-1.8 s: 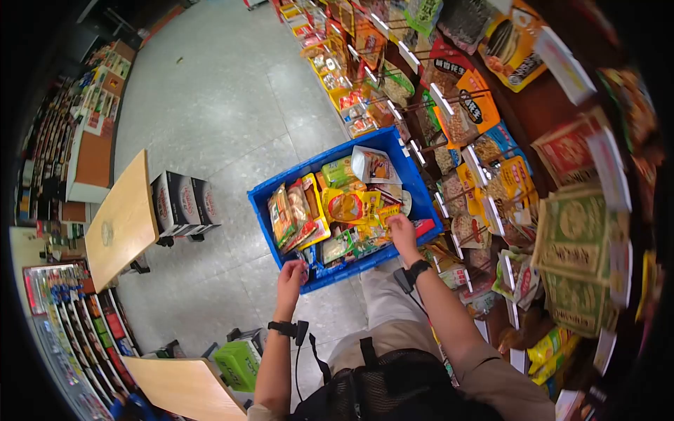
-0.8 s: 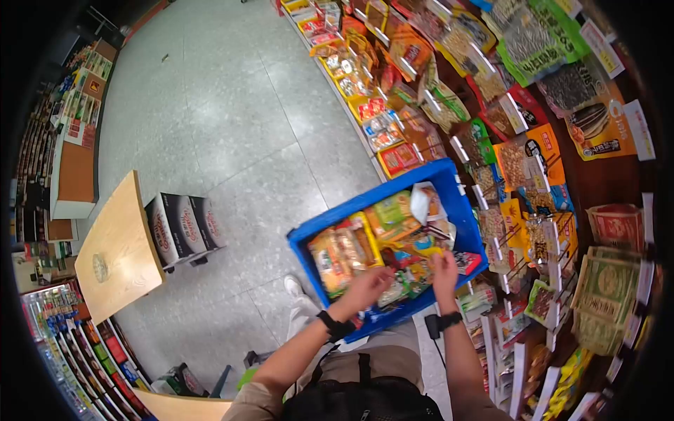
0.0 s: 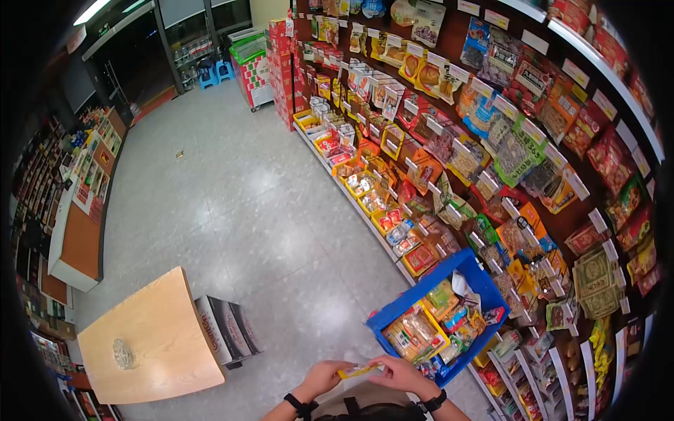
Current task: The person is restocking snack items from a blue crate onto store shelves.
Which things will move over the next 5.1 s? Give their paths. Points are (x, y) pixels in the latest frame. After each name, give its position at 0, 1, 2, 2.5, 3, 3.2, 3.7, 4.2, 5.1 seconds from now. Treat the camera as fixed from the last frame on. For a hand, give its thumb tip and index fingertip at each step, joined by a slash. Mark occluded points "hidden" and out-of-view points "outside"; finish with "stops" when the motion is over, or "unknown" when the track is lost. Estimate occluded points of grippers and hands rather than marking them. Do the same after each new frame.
yellow snack pouch with red oval: (357, 372) (284, 136) (372, 80) (398, 82) (396, 88) (399, 90) (423, 85) (432, 73) (432, 73)
left hand: (345, 371)/(356, 362) (273, 110)/(277, 113) (362, 45)/(367, 47) (386, 39)/(391, 42) (384, 42)/(391, 44) (387, 41)/(392, 44) (393, 43)/(401, 42) (405, 71)/(408, 72) (459, 233)/(458, 237)
right hand: (374, 376)/(375, 364) (291, 119)/(294, 119) (364, 58)/(369, 58) (386, 57)/(393, 56) (385, 55)/(392, 55) (385, 55)/(393, 57) (397, 50)/(408, 53) (386, 106)/(390, 106) (418, 247)/(422, 244)

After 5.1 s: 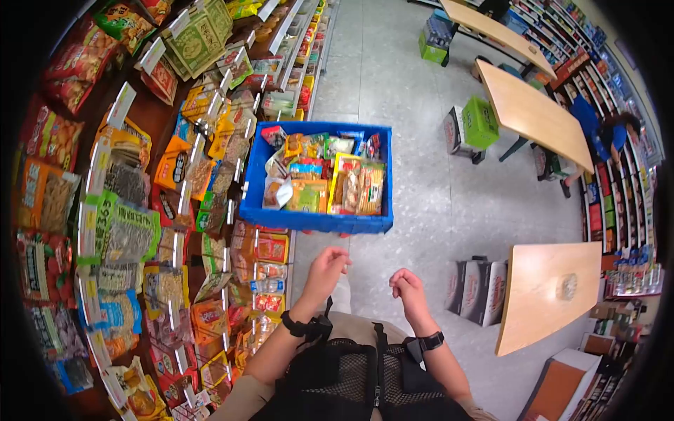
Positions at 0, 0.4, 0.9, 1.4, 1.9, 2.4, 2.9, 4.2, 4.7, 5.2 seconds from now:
orange and green rice cracker pack: (368, 188) (369, 190) (364, 195) (378, 148) (383, 78) (366, 27) (379, 1) outside outside outside
left hand: (343, 257)/(346, 254) (355, 184)/(351, 181) (386, 168)/(378, 164) (394, 87)/(373, 97) (367, 31)/(369, 37) outside outside outside stops
right hand: (398, 281)/(394, 281) (368, 167)/(366, 162) (398, 152)/(390, 143) (427, 71)/(424, 73) (396, 14)/(396, 16) outside outside outside outside outside

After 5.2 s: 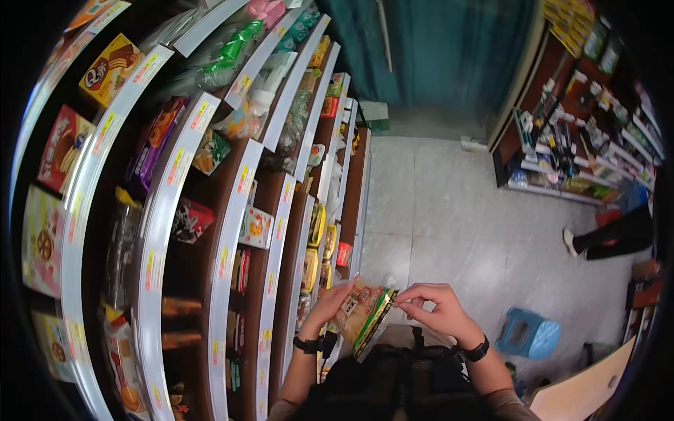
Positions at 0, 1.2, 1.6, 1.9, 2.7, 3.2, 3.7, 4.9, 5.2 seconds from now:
orange and green rice cracker pack: (363, 315) (428, 164) (437, 184) (443, 219) (433, 289) (432, 295) (438, 289) (437, 245) (426, 260)
left hand: (350, 282)/(359, 292) (413, 180)/(425, 188) (411, 198)/(422, 206) (413, 231)/(423, 237) (397, 340)/(393, 323) (425, 315)/(397, 310) (420, 313)/(418, 293) (418, 267)/(426, 263) (403, 283)/(402, 272)
right hand: (405, 308)/(400, 302) (418, 123)/(415, 124) (423, 139)/(416, 141) (437, 170)/(429, 171) (454, 235)/(446, 234) (466, 249)/(461, 247) (470, 248)/(466, 247) (467, 210)/(465, 208) (462, 222)/(462, 221)

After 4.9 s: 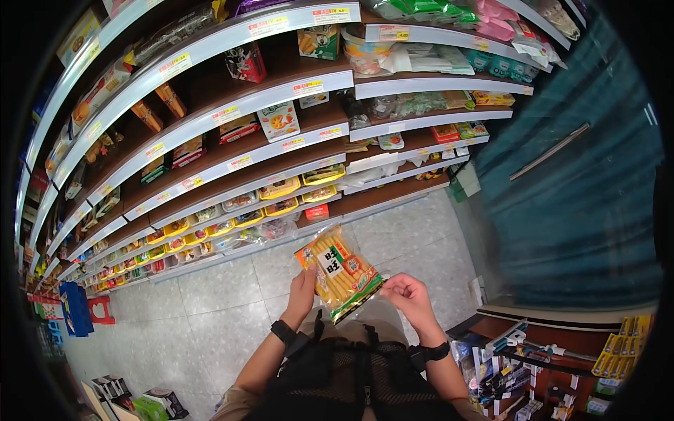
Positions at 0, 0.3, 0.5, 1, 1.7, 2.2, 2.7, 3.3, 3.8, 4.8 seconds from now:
orange and green rice cracker pack: (339, 274) (318, 267) (309, 265) (344, 231) (356, 128) hidden hidden hidden hidden hidden
left hand: (312, 264)/(322, 272) (288, 255)/(301, 251) (280, 256)/(296, 249) (330, 223)/(335, 223) (348, 124)/(341, 125) (316, 131)/(311, 132) (313, 132)/(309, 132) (241, 385)/(244, 384) (204, 374)/(208, 373) (154, 380)/(156, 378)
right hand: (386, 290)/(386, 287) (369, 289)/(371, 288) (356, 289)/(365, 293) (366, 249)/(365, 249) (368, 129)/(369, 128) (358, 107)/(366, 101) (354, 126)/(361, 117) (348, 247)/(350, 246) (207, 267)/(211, 268) (119, 294)/(122, 293)

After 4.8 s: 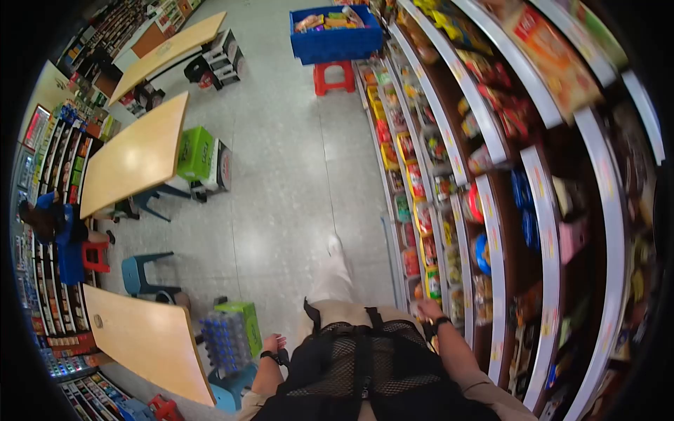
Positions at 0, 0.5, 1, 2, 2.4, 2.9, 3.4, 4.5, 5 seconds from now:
red rice cracker pack: (309, 22) (309, 22) (309, 22) (309, 22) (306, 21) (315, 10) (360, 21) (435, 214) (431, 345)
left hand: (277, 331)/(281, 331) (255, 138)/(261, 141) (222, 167)/(226, 170) (297, 1)/(300, 6) (301, 5)/(304, 7) outside outside (478, 160)/(479, 180) (473, 364)/(469, 367)
right hand: (417, 300)/(418, 306) (404, 200)/(399, 201) (380, 129)/(382, 131) (308, 0)/(307, 2) outside outside outside (440, 177)/(441, 193) (413, 391)/(411, 393)

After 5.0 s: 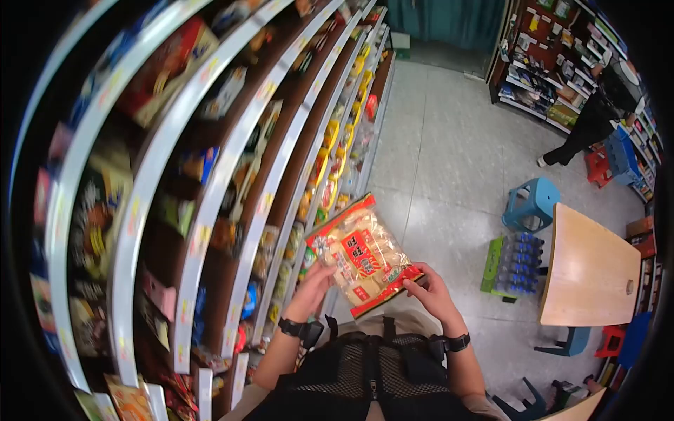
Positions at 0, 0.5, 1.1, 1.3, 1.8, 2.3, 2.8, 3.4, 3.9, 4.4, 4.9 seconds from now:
red rice cracker pack: (361, 255) (404, 152) (406, 72) (388, 59) (349, 51) hidden hidden hidden hidden hidden hidden
left hand: (332, 265)/(337, 250) (402, 120)/(403, 121) (397, 39)/(397, 41) (388, 33)/(384, 35) (365, 32)/(354, 33) (344, 43)/(341, 47) (353, 42)/(350, 45) (479, 180)/(477, 180) (497, 208)/(496, 208) (472, 320)/(470, 318) (474, 344)/(471, 341)
right hand: (406, 279)/(407, 265) (460, 129)/(459, 123) (431, 45)/(433, 45) (415, 35)/(416, 34) (375, 28)/(373, 25) (359, 21)/(358, 21) (365, 26)/(362, 24) (391, 79)/(393, 80) (405, 116)/(408, 119) (354, 237)/(358, 237) (335, 355)/(339, 357)

